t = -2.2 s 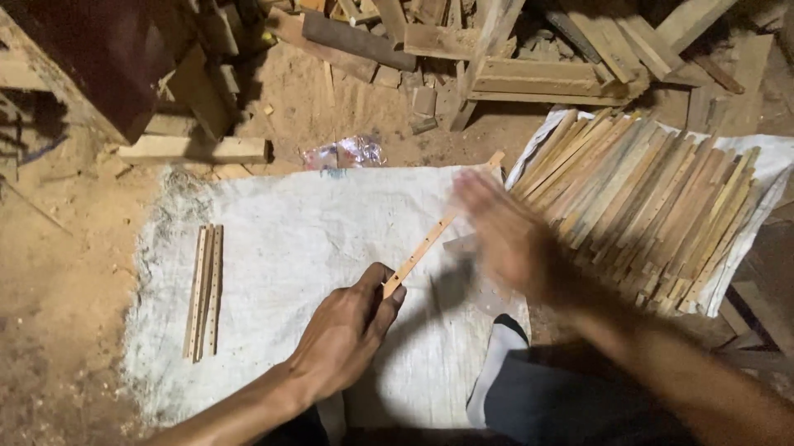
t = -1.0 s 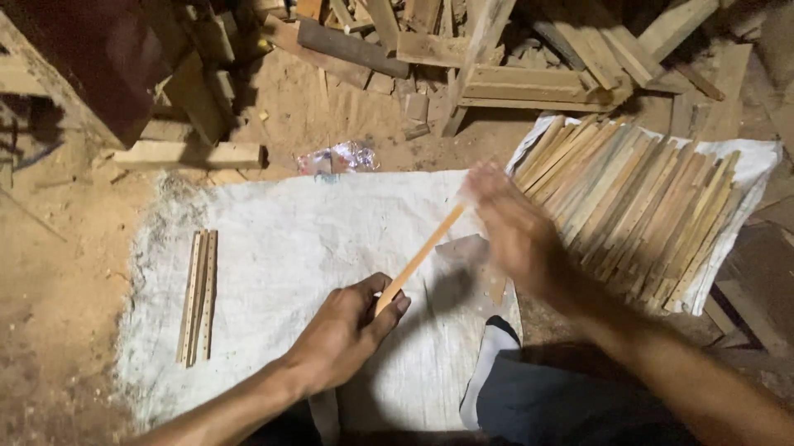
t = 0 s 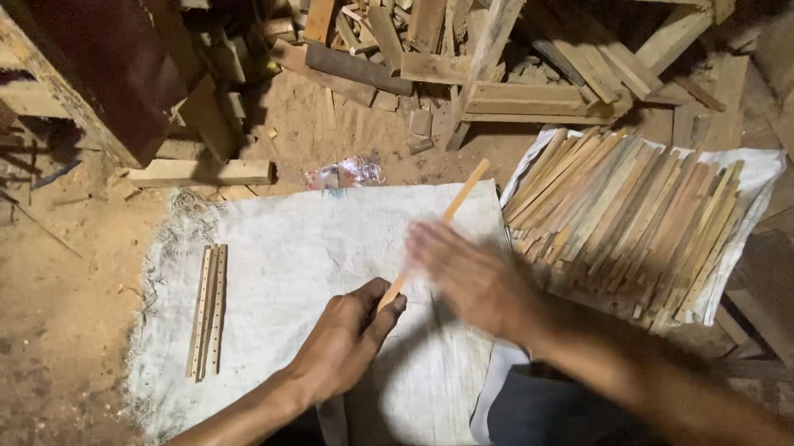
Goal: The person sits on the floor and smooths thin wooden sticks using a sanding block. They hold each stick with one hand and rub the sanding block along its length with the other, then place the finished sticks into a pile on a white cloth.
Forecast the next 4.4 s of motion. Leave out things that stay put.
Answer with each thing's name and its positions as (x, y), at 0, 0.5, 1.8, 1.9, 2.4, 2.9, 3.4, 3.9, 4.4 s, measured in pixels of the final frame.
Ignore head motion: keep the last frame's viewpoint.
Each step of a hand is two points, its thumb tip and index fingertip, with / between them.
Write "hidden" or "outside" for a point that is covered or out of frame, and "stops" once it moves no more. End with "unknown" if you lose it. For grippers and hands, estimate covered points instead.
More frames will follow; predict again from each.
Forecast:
thin wooden stick with drilled holes: (431, 238) (439, 252) (435, 242) (434, 233) (432, 242) (430, 244) (432, 237) (440, 234) (434, 248)
small piece of sandpaper: (423, 249) (495, 189) (432, 243) (413, 266) (482, 194) (424, 248) (417, 256) (469, 197) (434, 240)
left hand: (401, 301)/(380, 322) (405, 309)/(388, 328) (403, 305)/(389, 325) (400, 302)/(390, 315) (403, 304)/(395, 318) (399, 307)/(392, 316) (398, 303)/(395, 299) (402, 304)/(395, 318) (403, 308)/(394, 317)
right hand: (429, 279)/(413, 244) (473, 227)/(470, 191) (453, 261)/(423, 241) (439, 273)/(404, 253) (456, 251)/(459, 203) (454, 270)/(414, 250) (430, 270)/(406, 249) (478, 231)/(448, 207) (455, 269)/(426, 262)

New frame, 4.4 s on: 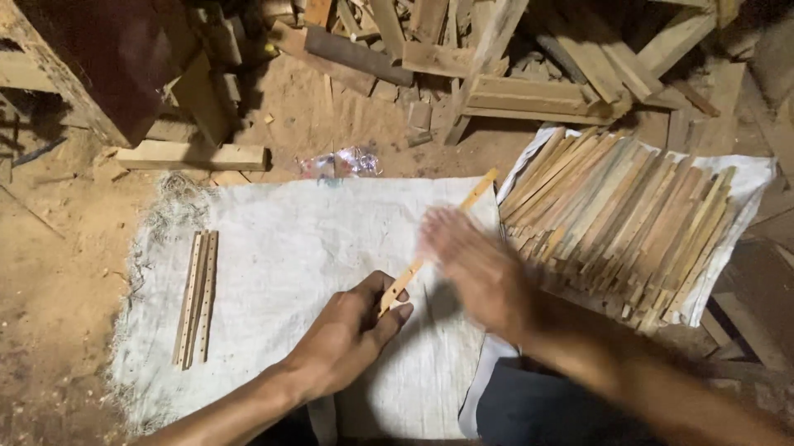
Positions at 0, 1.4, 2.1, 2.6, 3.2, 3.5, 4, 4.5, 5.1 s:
thin wooden stick with drilled holes: (437, 243) (430, 228) (434, 233) (432, 228) (437, 237) (436, 239) (438, 240) (437, 231) (435, 246)
small piece of sandpaper: (437, 235) (435, 222) (405, 264) (457, 201) (442, 222) (480, 188) (460, 213) (410, 263) (491, 184)
right hand: (458, 265)/(428, 257) (451, 243)/(426, 224) (433, 275)/(397, 257) (477, 228)/(445, 209) (467, 242)/(433, 219) (459, 239)/(461, 189) (441, 260)/(450, 209) (434, 278)/(401, 256) (493, 216)/(471, 185)

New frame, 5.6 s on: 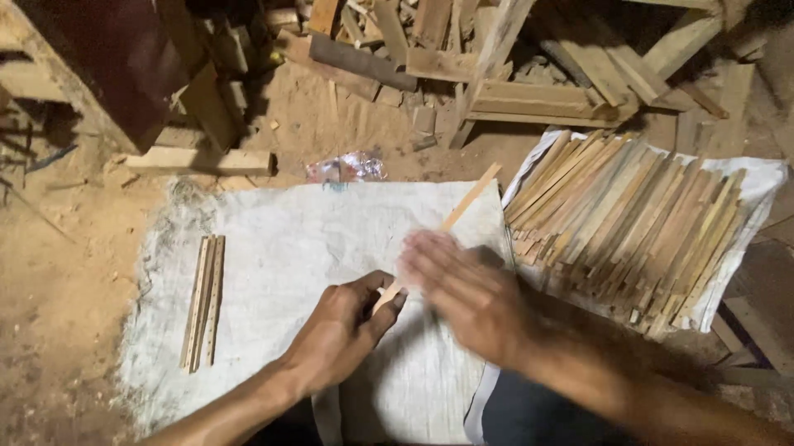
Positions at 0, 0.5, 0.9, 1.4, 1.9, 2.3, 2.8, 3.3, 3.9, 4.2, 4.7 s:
small piece of sandpaper: (418, 259) (419, 259) (416, 263) (475, 195) (479, 193) (490, 177) (437, 244) (420, 263) (491, 192) (444, 236) (488, 183)
left hand: (400, 303)/(399, 313) (394, 305)/(400, 303) (392, 307)/(397, 310) (400, 304)/(393, 318) (402, 298)/(400, 324) (413, 314)/(407, 324) (398, 315)/(405, 322) (395, 314)/(397, 324) (408, 312)/(409, 303) stops
right hand: (442, 271)/(414, 251) (436, 269)/(414, 245) (447, 268)/(412, 245) (484, 231)/(457, 207) (482, 222)/(460, 198) (490, 211)/(472, 180) (455, 269)/(430, 269) (454, 278)/(409, 261) (449, 263)/(477, 200) (462, 255)/(433, 239) (465, 253)/(467, 185)

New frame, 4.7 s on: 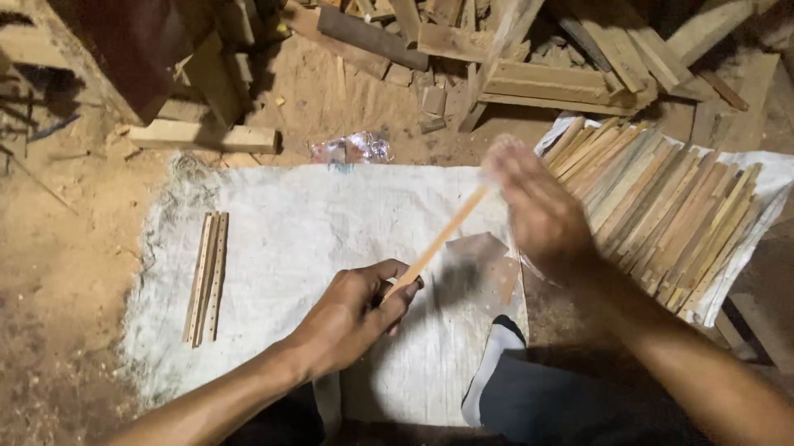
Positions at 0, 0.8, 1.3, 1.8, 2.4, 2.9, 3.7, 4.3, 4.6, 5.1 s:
thin wooden stick with drilled holes: (448, 230) (462, 185) (436, 247) (467, 212) (452, 212) (446, 219) (451, 227) (447, 215) (447, 227) (453, 214)
small piece of sandpaper: (501, 164) (448, 212) (469, 252) (463, 213) (433, 244) (491, 178) (509, 167) (428, 240) (464, 212) (430, 246)
left hand: (412, 289)/(408, 304) (444, 291)/(440, 302) (419, 270)/(445, 240) (385, 276)/(388, 266) (406, 280)/(390, 289) (410, 280)/(395, 284) (410, 284)/(394, 290) (405, 279)/(392, 285) stops
right hand: (474, 235)/(479, 165) (474, 221)/(465, 185) (468, 269)/(449, 263) (477, 243)/(445, 220) (463, 252)/(427, 239) (500, 210)/(476, 201) (518, 208)/(483, 175) (453, 252)/(423, 238) (483, 228)/(460, 200) (459, 255)/(424, 236)

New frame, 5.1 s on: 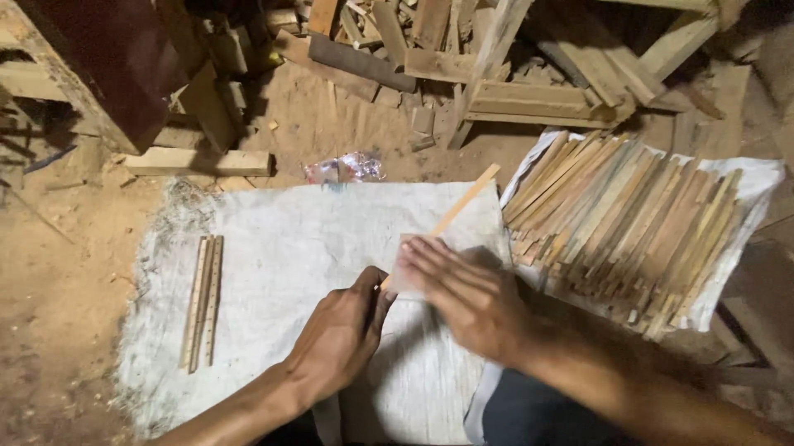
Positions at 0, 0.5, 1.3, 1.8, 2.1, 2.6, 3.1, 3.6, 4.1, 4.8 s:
thin wooden stick with drilled holes: (438, 230) (432, 230) (439, 234) (437, 249) (433, 242) (437, 251) (430, 253) (428, 238) (438, 247) (433, 236)
small piece of sandpaper: (416, 261) (456, 201) (461, 202) (467, 208) (466, 208) (465, 218) (412, 269) (422, 245) (476, 206) (435, 241)
left hand: (394, 293)/(383, 298) (393, 295)/(382, 301) (397, 302)/(389, 320) (398, 310)/(387, 319) (394, 308)/(386, 315) (393, 315)/(386, 317) (383, 315)/(376, 313) (388, 306)/(375, 300) (394, 307)/(375, 303) (393, 303)/(379, 312)
right hand: (445, 270)/(410, 252) (486, 231)/(452, 205) (467, 234)/(448, 211) (480, 235)/(453, 211) (474, 243)/(452, 216) (473, 254)/(454, 220) (448, 287)/(407, 264) (448, 276)/(417, 246) (464, 264)/(464, 208) (445, 270)/(428, 241)

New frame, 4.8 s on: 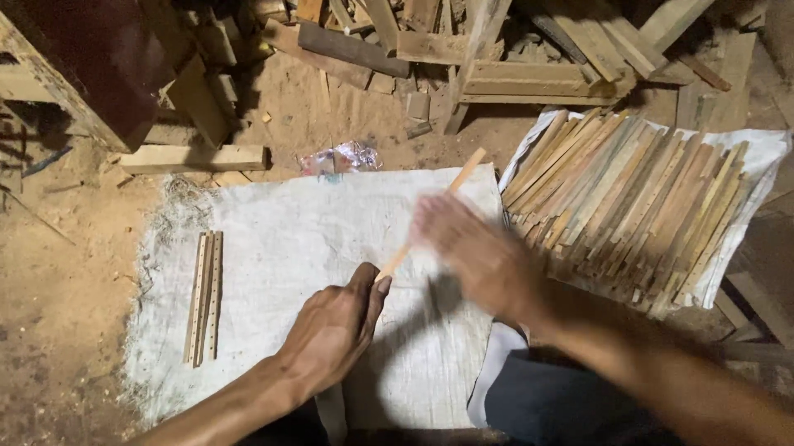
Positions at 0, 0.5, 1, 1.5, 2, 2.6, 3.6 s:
thin wooden stick with drilled holes: (429, 218) (437, 226) (428, 230) (429, 226) (435, 233) (429, 231) (436, 222)
small piece of sandpaper: (431, 223) (481, 176) (420, 236) (414, 246) (478, 180) (411, 248) (475, 171)
left hand: (390, 287)/(377, 296) (390, 292)/(377, 302) (393, 297)/(379, 299) (392, 293)/(383, 304) (396, 299)/(389, 293) (391, 296)/(387, 296) (403, 283)/(399, 276)
right hand: (442, 253)/(423, 222) (486, 210)/(465, 187) (462, 244)/(416, 229) (439, 255)/(409, 236) (476, 222)/(462, 202) (452, 256)/(406, 240) (457, 224)/(460, 178)

